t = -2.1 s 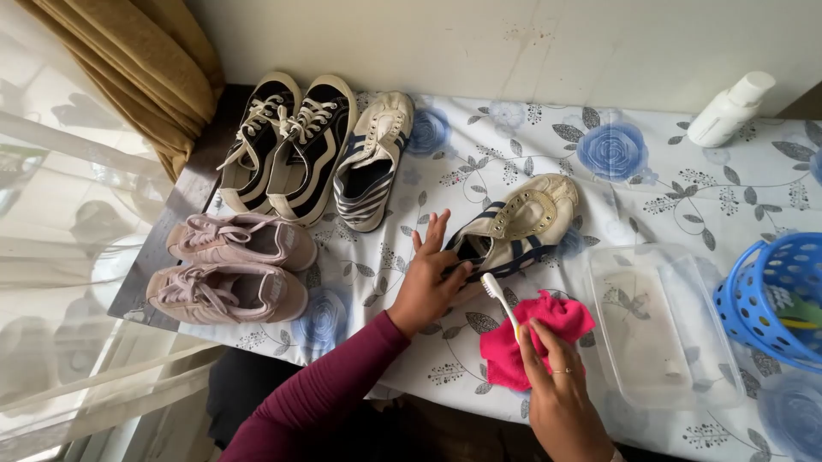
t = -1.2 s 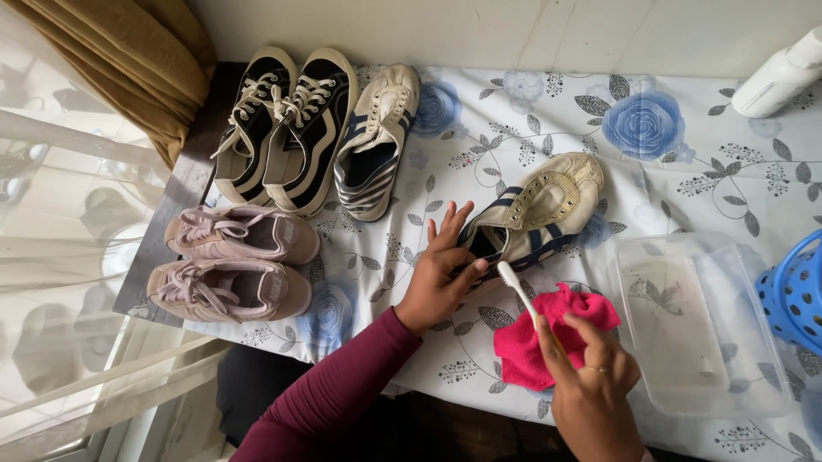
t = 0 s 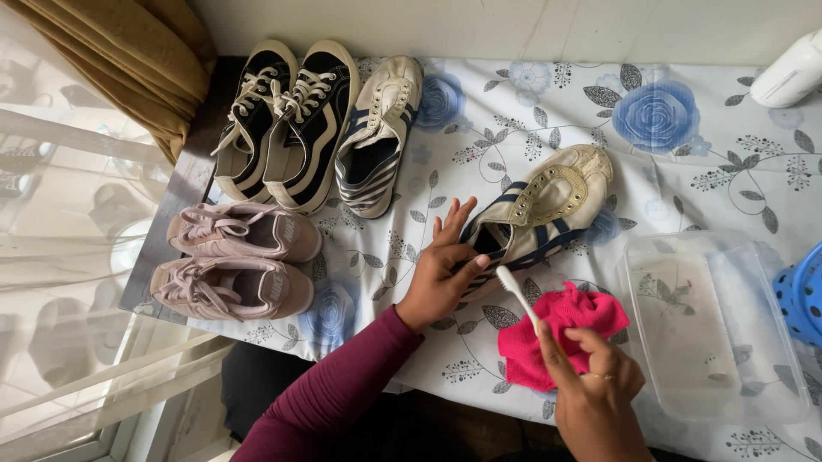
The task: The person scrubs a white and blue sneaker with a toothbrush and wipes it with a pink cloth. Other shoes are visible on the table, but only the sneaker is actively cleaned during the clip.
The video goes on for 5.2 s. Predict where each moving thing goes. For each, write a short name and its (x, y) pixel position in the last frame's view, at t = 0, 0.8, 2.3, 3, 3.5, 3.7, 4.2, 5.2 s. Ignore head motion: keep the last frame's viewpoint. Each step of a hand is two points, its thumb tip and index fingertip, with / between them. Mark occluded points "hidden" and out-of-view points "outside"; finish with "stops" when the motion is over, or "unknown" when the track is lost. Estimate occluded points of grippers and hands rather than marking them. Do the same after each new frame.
white sneaker with blue stripes: (538, 214) (536, 218) (531, 238) (525, 232) (524, 233) (530, 234) (545, 246) (543, 243)
white and yellow toothbrush: (534, 320) (536, 320) (543, 319) (557, 302) (545, 296) (549, 297) (556, 299) (588, 306)
left hand: (486, 258)/(485, 272) (487, 262)/(484, 277) (466, 262)/(458, 288) (448, 251)/(459, 233) (448, 253)/(467, 232) (449, 262)/(470, 278) (523, 326)/(482, 259) (477, 270)/(461, 264)
right hand: (569, 370)/(540, 330) (582, 376)/(543, 331) (574, 362)/(552, 330) (592, 354)/(561, 316) (581, 358)/(547, 309) (582, 360)/(548, 311) (589, 365)/(559, 312) (634, 388)/(593, 327)

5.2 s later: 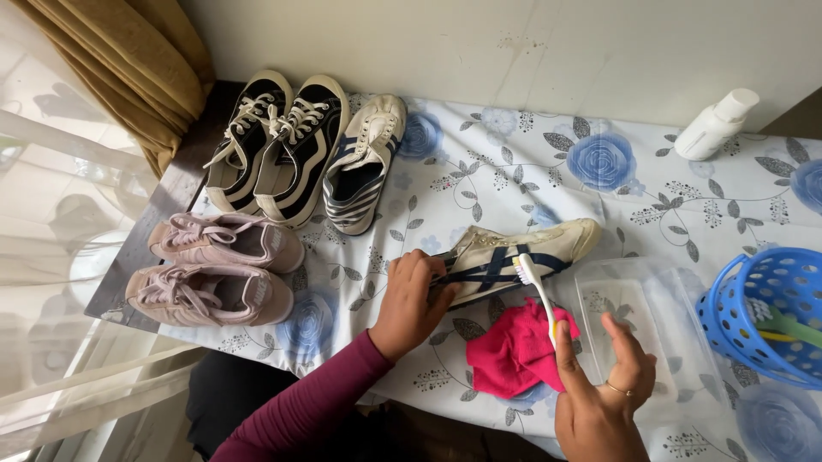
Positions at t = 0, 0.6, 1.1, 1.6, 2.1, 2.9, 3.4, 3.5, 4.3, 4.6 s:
white sneaker with blue stripes: (512, 261) (507, 251) (509, 261) (506, 261) (502, 255) (491, 254) stops
white and yellow toothbrush: (550, 316) (549, 313) (543, 313) (535, 310) (555, 303) (542, 312) (536, 322) (531, 322) (514, 319) (529, 309)
left hand: (455, 284)/(440, 277) (457, 309)/(452, 288) (490, 325)/(452, 298) (500, 328)/(453, 264) (494, 321)/(486, 286) (474, 313)/(459, 265) (487, 316)/(446, 247) stops
right hand: (589, 389)/(554, 332) (587, 392)/(548, 327) (580, 385)/(544, 326) (572, 363)/(535, 322) (599, 375)/(554, 315) (583, 365)/(543, 319) (573, 371)/(534, 326) (574, 366)/(535, 324) (558, 368)/(517, 323) (567, 362)/(527, 317)

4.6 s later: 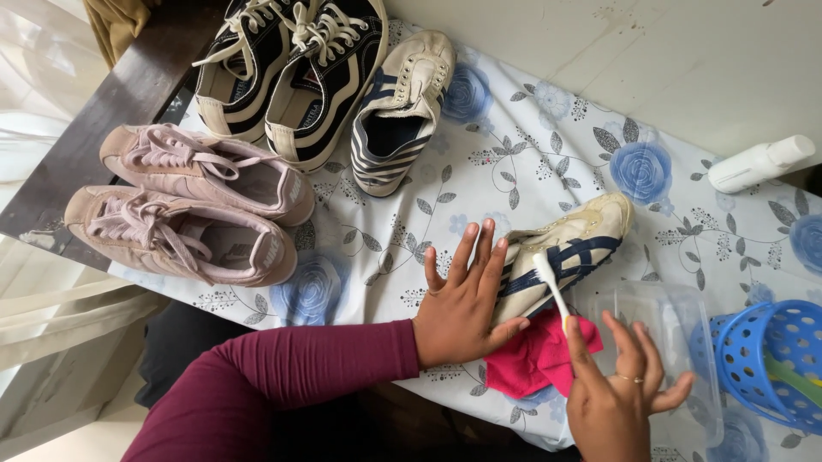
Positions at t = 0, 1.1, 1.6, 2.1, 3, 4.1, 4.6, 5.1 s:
white and yellow toothbrush: (565, 314) (564, 311) (566, 318) (569, 316) (560, 345) (568, 344) (567, 324) (556, 323)
left hand: (530, 321)/(503, 241) (532, 322)/(505, 243) (533, 326)/(506, 244) (539, 343)/(503, 242) (527, 316)/(506, 238) (529, 315)/(510, 239) (538, 330)/(516, 245) (543, 335)/(523, 249)
right hand: (590, 372)/(569, 326) (581, 370)/(563, 322) (594, 373)/(568, 331) (589, 365)/(573, 325) (573, 391)/(561, 348) (586, 393)/(571, 350) (579, 373)/(572, 331) (568, 368)/(559, 329)

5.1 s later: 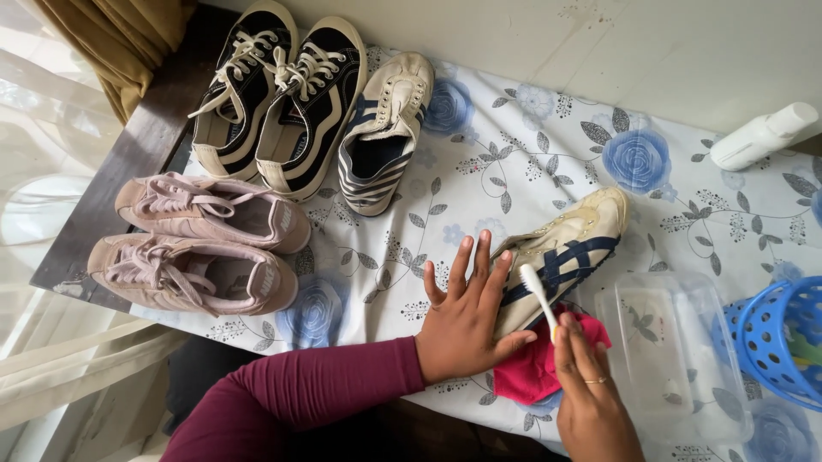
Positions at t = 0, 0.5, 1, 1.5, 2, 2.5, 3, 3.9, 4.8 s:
white sneaker with blue stripes: (555, 263) (563, 264) (565, 269) (580, 291) (575, 284) (568, 285) (585, 290) (574, 292) (575, 284)
white and yellow toothbrush: (554, 323) (658, 321) (684, 340) (666, 347) (659, 348) (658, 353) (671, 367) (615, 371) (588, 381)
left hand: (538, 338)/(507, 252) (541, 336)/(527, 263) (541, 332)/(506, 290) (566, 364)/(531, 314) (571, 387)/(603, 391) (570, 414)/(590, 418) (568, 412)/(552, 306) (533, 409)/(553, 302) (549, 395)/(551, 296)
right hand: (571, 369)/(556, 330) (670, 400)/(667, 329) (700, 420)/(692, 348) (692, 424)/(673, 356) (686, 418)/(665, 356) (677, 434)/(664, 360) (705, 436)/(682, 366) (677, 413)/(627, 385) outside/(638, 369)

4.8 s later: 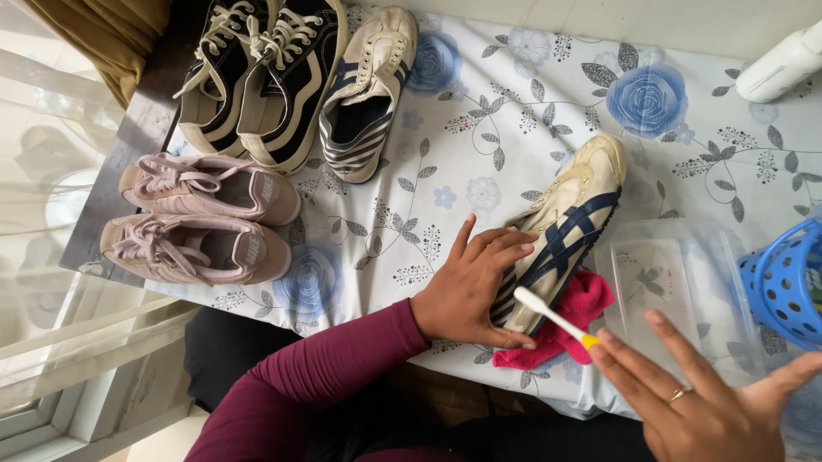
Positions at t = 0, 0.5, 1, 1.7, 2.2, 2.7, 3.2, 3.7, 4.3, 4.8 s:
white and yellow toothbrush: (583, 338) (568, 335) (576, 336) (599, 325) (611, 324) (607, 315) (607, 316) (606, 321) (613, 309) (607, 308)
left hand: (533, 351)/(534, 250) (531, 361)/(535, 248) (530, 351)/(530, 255) (530, 334)/(539, 268) (526, 327)/(545, 275) (534, 337)/(546, 270) (530, 341)/(542, 267) stops
right hand: (602, 440)/(632, 322) outside/(614, 316) (612, 393)/(592, 346) (660, 377)/(614, 342) (678, 377)/(625, 337) (655, 366)/(621, 330) (675, 368)/(622, 331) (650, 382)/(628, 331) (660, 372)/(621, 327) (661, 372)/(612, 327)

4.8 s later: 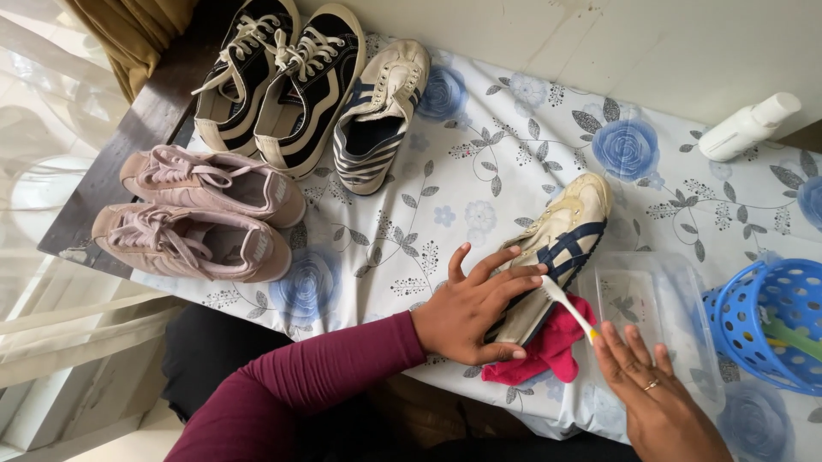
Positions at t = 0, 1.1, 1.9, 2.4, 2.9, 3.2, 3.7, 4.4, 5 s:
white and yellow toothbrush: (590, 330) (573, 342) (583, 331) (591, 330) (605, 321) (598, 326) (604, 313) (584, 322) (588, 310)
left hand: (524, 357)/(538, 281) (524, 371)/(537, 273) (526, 366)/(519, 270) (528, 369)/(490, 305) (530, 366)/(522, 303) (533, 358)/(526, 326) (532, 359)/(517, 329) (530, 347)/(543, 322) (529, 347)/(545, 321)
right hand: (636, 392)/(594, 347) (628, 397)/(573, 355) (624, 384)/(588, 339) (642, 392)/(590, 345) (649, 389)/(602, 334) (647, 391)/(596, 338) (629, 374)/(599, 326) (627, 378)/(595, 324) (622, 374)/(588, 320)

